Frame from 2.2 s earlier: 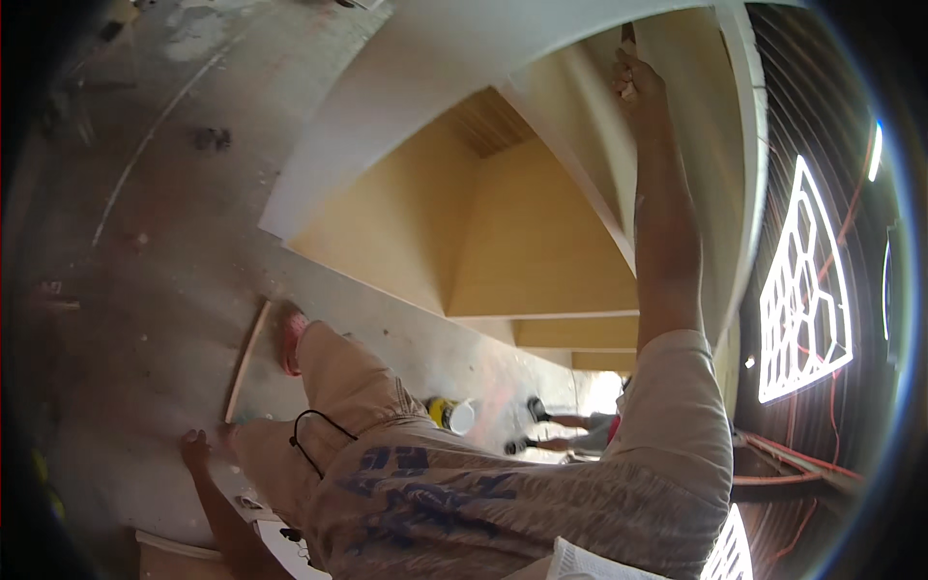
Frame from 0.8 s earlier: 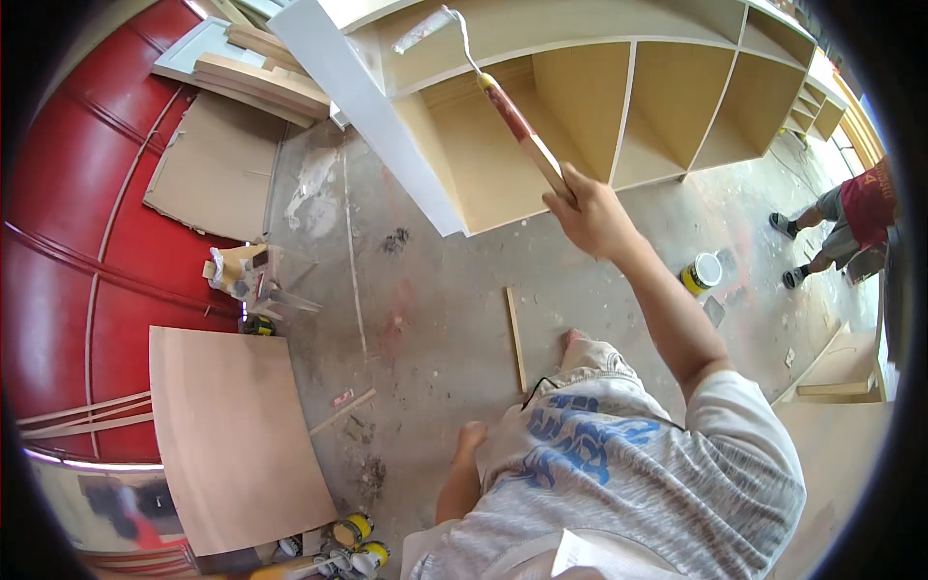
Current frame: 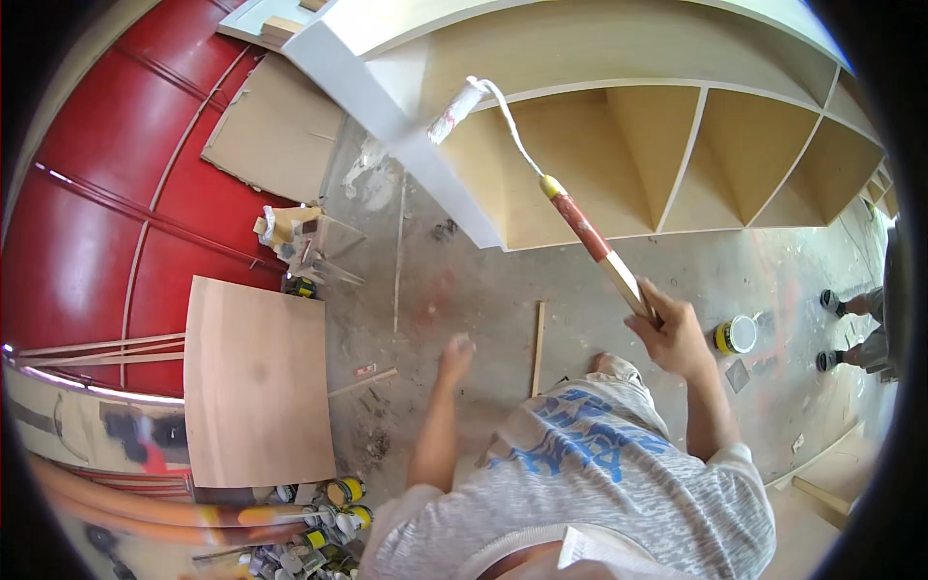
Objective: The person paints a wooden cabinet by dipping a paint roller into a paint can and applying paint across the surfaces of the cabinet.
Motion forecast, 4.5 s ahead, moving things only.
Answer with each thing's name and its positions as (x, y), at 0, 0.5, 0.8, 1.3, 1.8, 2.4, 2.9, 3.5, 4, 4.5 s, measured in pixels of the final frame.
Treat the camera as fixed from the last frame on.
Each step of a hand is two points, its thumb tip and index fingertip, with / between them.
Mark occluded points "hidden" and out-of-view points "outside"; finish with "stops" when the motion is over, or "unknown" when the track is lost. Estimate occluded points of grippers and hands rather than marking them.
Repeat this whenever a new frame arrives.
paint roller with red and wooden handle: (574, 219) (658, 92) (662, 102) (707, 324) (751, 375) (772, 336) (766, 323) (773, 338) stops
left hand: (472, 342)/(464, 334) (562, 299)/(556, 290) (536, 350)/(533, 347) (527, 332)/(525, 337) (591, 311)/(587, 312) (608, 382)/(602, 383) (610, 410)/(603, 413) (605, 405)/(594, 409) (664, 361)/(658, 361) (609, 335)/(606, 336)
right hand: (637, 320)/(641, 281) (724, 152)/(707, 136) (724, 174)/(712, 158) (691, 401)/(698, 404) (730, 410)/(726, 418) (777, 352)/(773, 338) (770, 332)/(771, 337) (775, 351)/(774, 349) (771, 364)/(767, 360) (766, 363)/(765, 358)

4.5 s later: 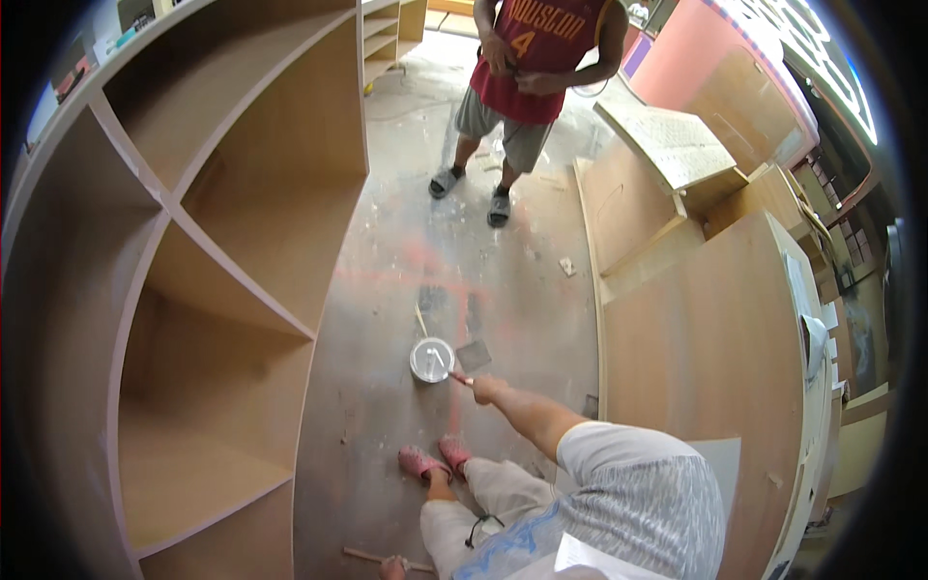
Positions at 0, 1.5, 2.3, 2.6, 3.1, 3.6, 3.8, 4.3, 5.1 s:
paint roller with red and wooden handle: (458, 377) (488, 383) outside hidden hidden hidden hidden hidden hidden
right hand: (484, 392)/(475, 383) (501, 417)/(507, 417) outside outside unknown

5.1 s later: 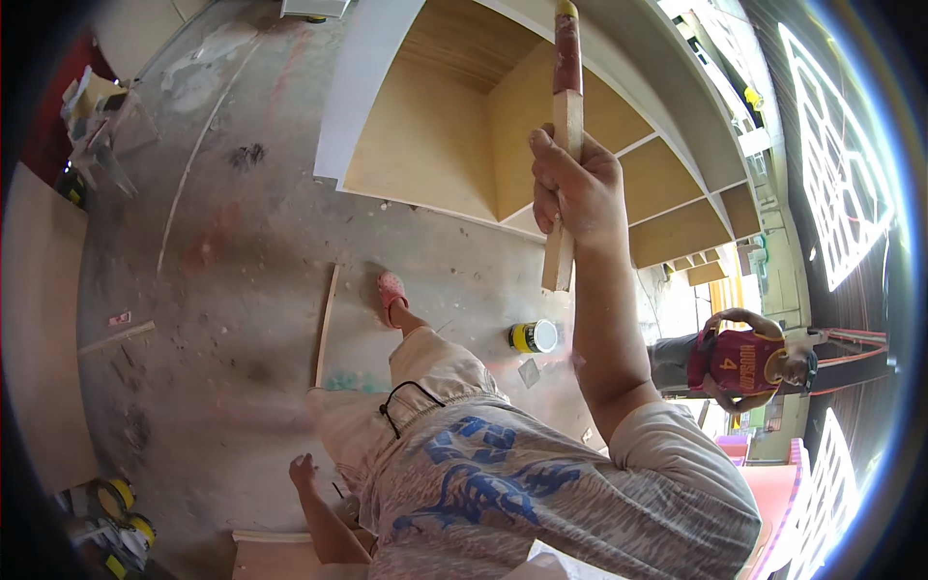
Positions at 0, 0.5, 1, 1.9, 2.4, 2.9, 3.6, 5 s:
paint roller with red and wooden handle: (567, 55) (552, 2) outside (646, 73) (607, 36) (614, 71) outside outside
left hand: (308, 452)/(305, 453) (333, 449)/(328, 450) (354, 421)/(348, 424) (320, 438)/(315, 438) (336, 446)/(331, 447) (316, 439)/(320, 443) (329, 456)/(325, 456) (364, 391)/(358, 397)
right hand: (545, 140)/(546, 158) (547, 46)/(549, 63) outside (659, 130)/(649, 134) (625, 84)/(607, 91) (629, 146)/(605, 145) outside/(538, 5) outside

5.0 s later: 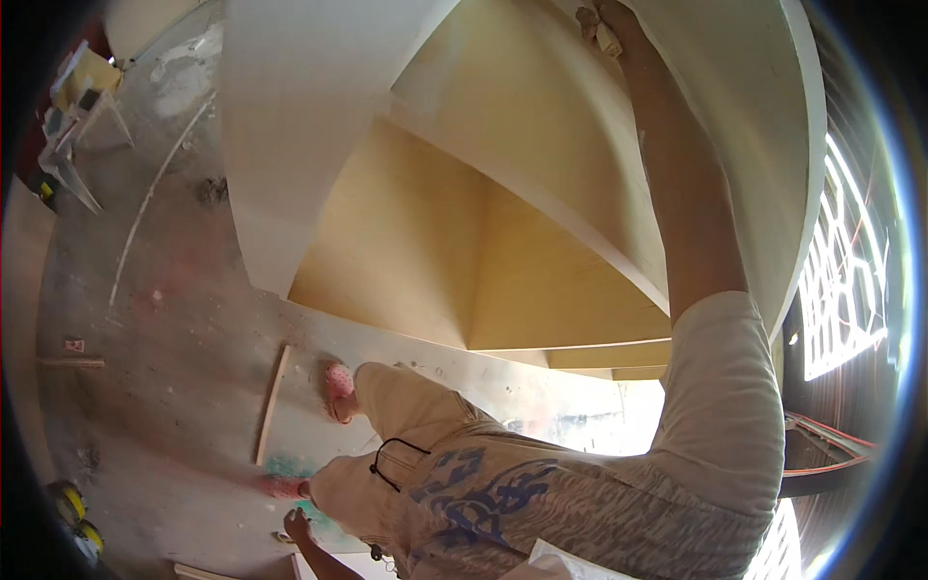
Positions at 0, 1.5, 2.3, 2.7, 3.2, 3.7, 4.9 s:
paint roller with red and wooden handle: (603, 35) (697, 473) (570, 523) (541, 537) (535, 537) (538, 506) (525, 460)
left hand: (299, 503)/(293, 503) (311, 492)/(304, 482) (287, 501)/(280, 500) (295, 493)/(287, 495) (363, 519)/(349, 506) (411, 514)/(397, 503) (460, 566)/(447, 564)
right hand: (587, 5)/(584, 19) (670, 529)/(660, 503) (541, 570)/(549, 558) (523, 573)/(525, 570) (531, 563)/(529, 566) (535, 527)/(530, 535) (532, 475)/(530, 477)

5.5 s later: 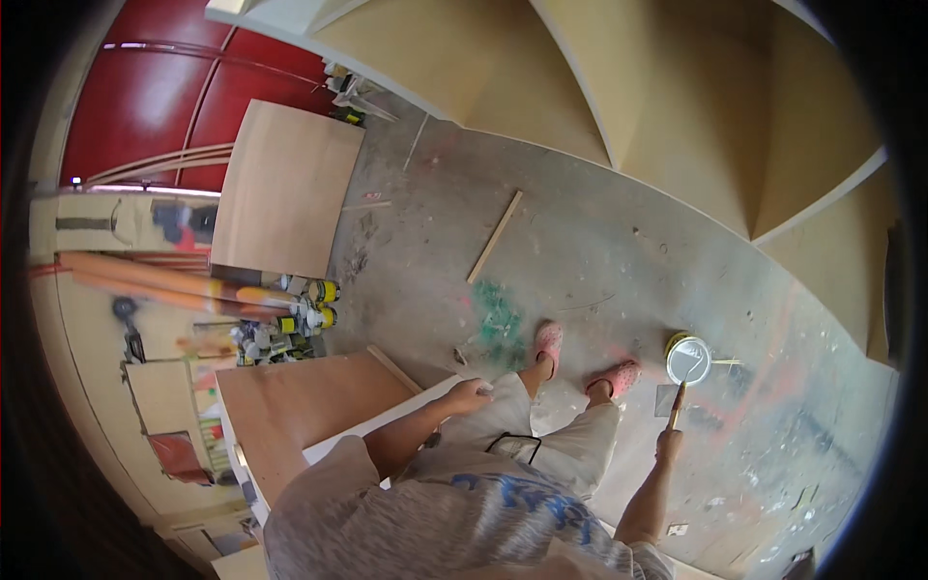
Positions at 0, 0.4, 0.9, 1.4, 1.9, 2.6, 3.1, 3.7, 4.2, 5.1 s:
paint roller with red and wooden handle: (679, 397) (661, 398) (651, 405) (637, 435) (675, 548) hidden hidden hidden hidden hidden
left hand: (489, 394)/(487, 383) (465, 368)/(463, 357) (442, 345)/(441, 336) (449, 335)/(450, 324) (473, 325)/(477, 315) (446, 362)/(448, 362) (460, 345)/(464, 345) (490, 331)/(490, 331) (491, 299)/(493, 299) (478, 327)/(476, 332)
right hand: (667, 420)/(667, 429) (647, 418)/(644, 419) (632, 419)/(626, 422) (606, 444)/(599, 446) (607, 560)/(619, 571) unknown

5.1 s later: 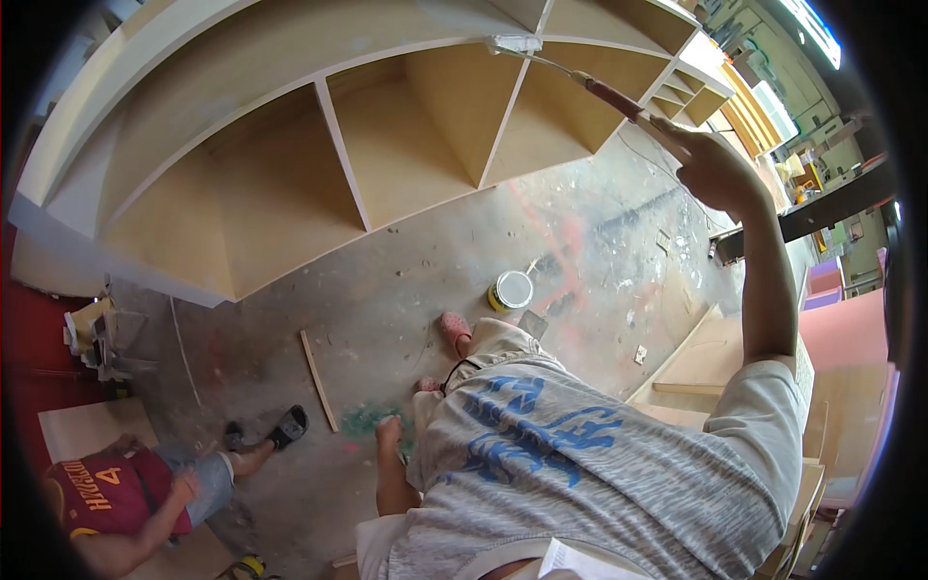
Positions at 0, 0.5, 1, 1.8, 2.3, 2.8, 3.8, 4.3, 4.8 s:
paint roller with red and wooden handle: (610, 96) (497, 23) (477, 21) (446, 19) (576, 92) (432, 28) outside (461, 68) (557, 65)
left hand: (397, 413)/(400, 418) (382, 422)/(385, 424) (413, 421)/(415, 425) (365, 368)/(367, 372) (385, 408)/(387, 417) (390, 406)/(394, 410) (403, 407)/(404, 411) (358, 421)/(361, 423) (356, 382)/(356, 384)
right hand: (695, 164)/(653, 111) (571, 53)/(530, 21) outside (518, 52)/(477, 20) (673, 183)/(636, 120) (502, 50)/(459, 25) outside (548, 130)/(512, 78) (623, 142)/(613, 93)

